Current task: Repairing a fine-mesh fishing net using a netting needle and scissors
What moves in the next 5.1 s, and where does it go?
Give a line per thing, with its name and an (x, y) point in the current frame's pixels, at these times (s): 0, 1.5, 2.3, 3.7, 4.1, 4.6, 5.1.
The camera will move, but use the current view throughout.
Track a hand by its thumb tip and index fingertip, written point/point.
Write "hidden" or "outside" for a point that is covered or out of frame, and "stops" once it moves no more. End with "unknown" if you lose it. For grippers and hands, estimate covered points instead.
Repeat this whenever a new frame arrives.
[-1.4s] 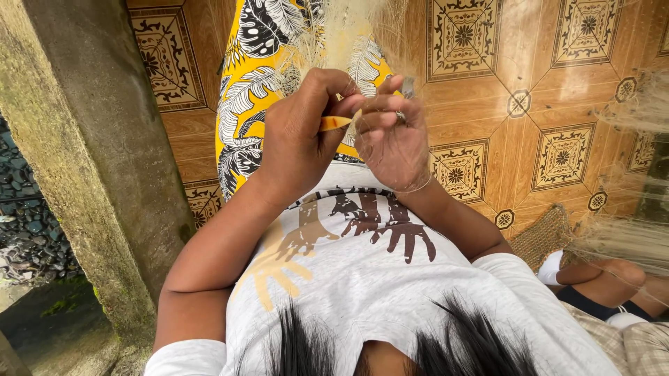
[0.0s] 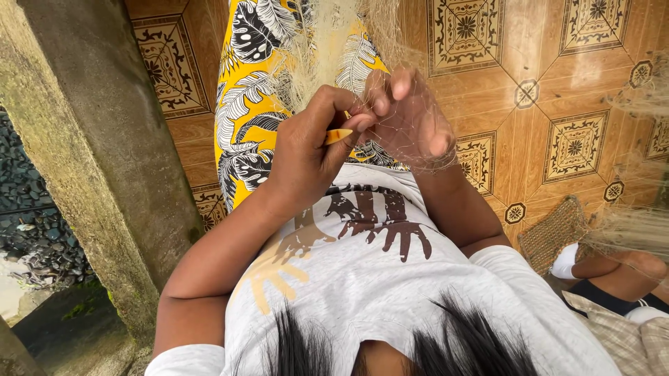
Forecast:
orange netting needle: (330, 137) (327, 164) (365, 195) (347, 182) (353, 169) (294, 126) (266, 174)
pale fine-mesh fishing net: (332, 57) (348, 41) (346, 44) (348, 38) (347, 40) (352, 30) (324, 63)
left hand: (367, 121)/(356, 121) (359, 146)/(370, 129) (398, 193)/(409, 190) (378, 173)/(390, 160) (358, 163)/(385, 126) (343, 150)/(330, 75) (314, 151)/(314, 140)
right hand: (439, 151)/(400, 97) (471, 134)/(388, 26) (466, 136)/(375, 33) (469, 141)/(383, 23) (467, 142)/(379, 30) (465, 132)/(349, 47) (469, 105)/outside

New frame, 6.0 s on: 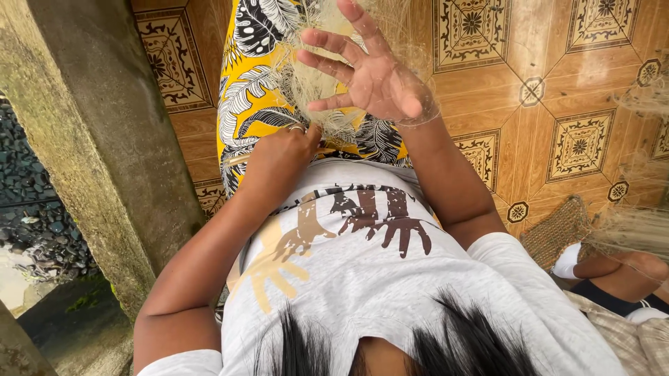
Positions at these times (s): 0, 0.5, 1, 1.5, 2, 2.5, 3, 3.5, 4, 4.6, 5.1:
orange netting needle: (256, 158) (271, 235) (319, 226) (337, 225) (369, 194) (380, 174) (375, 173) (377, 175) (378, 176) (380, 177) (383, 181)
scissors with white and maroon handles: hidden (324, 218) (385, 206) (392, 210) (432, 171) (433, 149) (426, 148) (428, 151) (429, 153) (431, 154) (433, 157)
pale fine-mesh fishing net: (332, 57) (349, 29) (362, 12) outside outside outside outside outside outside outside outside
left hand: (298, 144)/(307, 137) (287, 245)/(306, 206) (362, 229)/(379, 192) (375, 232)/(397, 226) (409, 201)/(429, 186) (419, 177)/(431, 166) (415, 176)/(429, 165) (417, 178)/(431, 168) (418, 180)/(431, 171) (414, 176)/(432, 169) (412, 179)/(430, 174)
right hand: (423, 112)/(348, 5) (482, 124)/(377, 14) (491, 130)/outside (509, 144)/outside (524, 124)/outside (516, 122)/outside (519, 125)/outside (522, 130)/outside (524, 128)/outside (534, 126)/outside (545, 120)/outside

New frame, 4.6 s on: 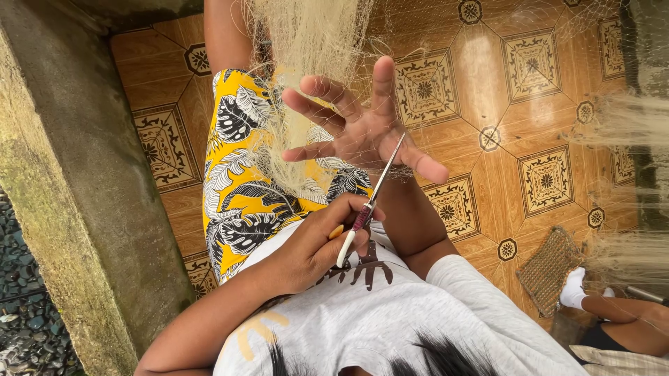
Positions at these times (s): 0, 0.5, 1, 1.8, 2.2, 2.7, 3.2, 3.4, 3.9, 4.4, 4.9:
orange netting needle: (334, 232) (337, 235) (339, 236) (342, 237) (343, 237) (343, 235) (343, 261) (325, 256) (280, 242) (224, 224) (304, 211)
scissors with white and maroon handles: (368, 209) (370, 212) (374, 216) (373, 211) (371, 211) (371, 211) (384, 249) (361, 242) (301, 210) (298, 217) (298, 217)
pale fine-mesh fishing net: (311, 61) (314, 61) (315, 62) (314, 62) (315, 63) (316, 63) (316, 64) (315, 68) (303, 91) (305, 100) (306, 108)
left hand: (360, 228)/(378, 220) (358, 231)/(377, 224) (368, 240)/(378, 225) (364, 234)/(378, 220) (359, 231)/(376, 220) (359, 229)/(379, 221) (371, 275)/(387, 245) (335, 259)/(354, 230) (287, 223)/(290, 218) (247, 200)/(191, 169) (299, 216)/(295, 202)
right hand: (451, 178)/(384, 64) (459, 172)/(388, 63) (464, 173)/(389, 63) (462, 175)/(388, 67) (462, 176)/(390, 68) (463, 176)/(389, 70) (466, 165)/(385, 57) (456, 145)/(369, 46) (424, 146)/(333, 78) (421, 151)/(331, 82) (422, 178)/(325, 112)

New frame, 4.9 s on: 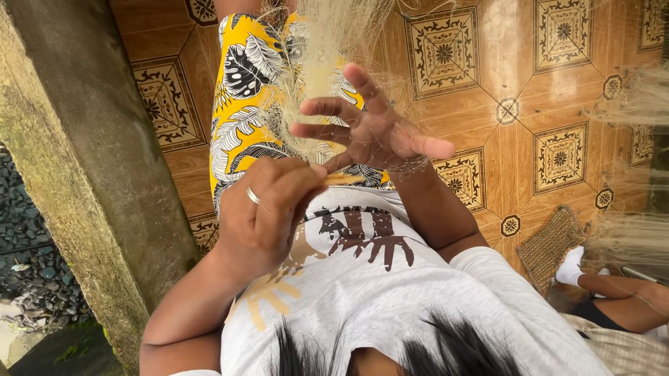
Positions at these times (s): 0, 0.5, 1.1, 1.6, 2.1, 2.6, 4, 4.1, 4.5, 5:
orange netting needle: (326, 181) (344, 170) (331, 183) (358, 191) (407, 216) (301, 249) (323, 121) (346, 143) (252, 163) (277, 157)
pale fine-mesh fishing net: (329, 63) (341, 23) (356, 2) (348, 9) (347, 28) (340, 32) (331, 49) (328, 49) (322, 62) (320, 70)
left hand: (319, 185)/(317, 170) (322, 174)/(354, 153) (336, 183)/(347, 180) (378, 193)/(381, 177) (422, 216)/(434, 226) (329, 274)/(321, 216) (340, 129)/(340, 46) (324, 155)/(349, 109) (317, 162)/(320, 163) (320, 162)/(330, 156)
right hand: (453, 150)/(351, 69) (473, 162)/(367, 73) (465, 160)/(331, 102) (473, 158)/(303, 94) (445, 177)/(300, 93) (472, 141)/(356, 61) (438, 147)/(323, 103) (440, 148)/(326, 106) (428, 152)/(302, 108) (422, 151)/(302, 131)

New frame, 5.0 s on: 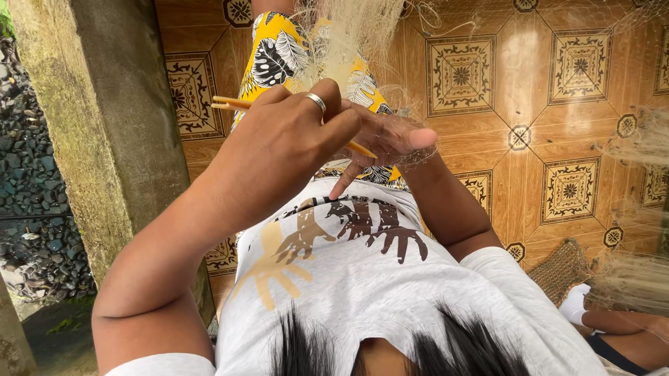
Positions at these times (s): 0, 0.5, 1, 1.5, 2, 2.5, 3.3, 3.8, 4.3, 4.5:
orange netting needle: (298, 123) (326, 137) (353, 140) (363, 142) (380, 149) (402, 269) (237, 171) (356, 153) (375, 180) (375, 189)
pale fine-mesh fishing net: (347, 50) (348, 51) (349, 46) (348, 44) (350, 36) (345, 39) (349, 43) stops
left hand: (337, 133)/(348, 127) (352, 150)/(355, 151) (411, 227)/(422, 128) (411, 155)/(411, 156) (420, 177)/(429, 174) (399, 274)/(416, 260) (262, 167)/(306, 169) (367, 160)/(363, 133) (365, 171)/(390, 142) (369, 172)/(393, 153)
right hand: (435, 137)/(323, 108) (433, 133)/(329, 118) (424, 129)/(325, 107) (421, 120)/(320, 93) (442, 132)/(325, 69) (481, 106)/(378, 22) (458, 146)/(385, 29) (456, 164)/(413, 25) (447, 173)/(402, 34) (443, 173)/(400, 35)

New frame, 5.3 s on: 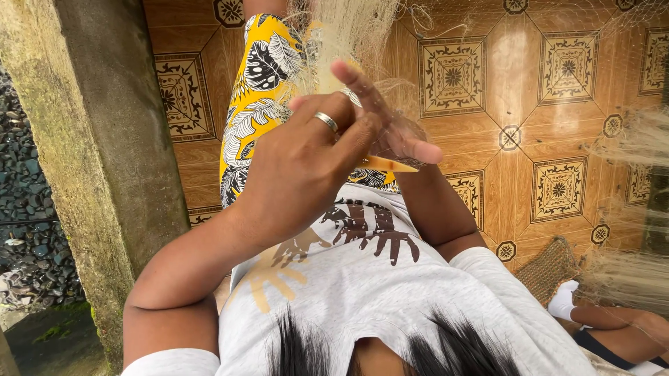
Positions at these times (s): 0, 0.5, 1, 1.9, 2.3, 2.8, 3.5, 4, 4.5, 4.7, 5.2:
orange netting needle: (366, 162) (355, 168) (338, 171) (361, 179) (371, 173) (375, 181) (222, 126) (371, 198) (373, 216) (372, 216) (381, 199)
left hand: (350, 138)/(377, 112) (352, 144)/(366, 123) (335, 176)/(361, 108) (349, 192)/(390, 151) (380, 188)/(372, 162) (395, 198)/(380, 138) (238, 113)/(191, 114) (395, 203)/(381, 169) (404, 204)/(369, 175) (404, 202)/(371, 174) (408, 185)/(370, 165)
right hand: (438, 164)/(337, 68) (443, 155)/(330, 79) (457, 147)/(348, 64) (462, 146)/(350, 81) (467, 151)/(356, 80) (474, 160)/(373, 80) (492, 136)/(406, 47) (503, 146)/(422, 55) (500, 149)/(410, 69) (494, 148)/(402, 66) (488, 164)/(416, 56)

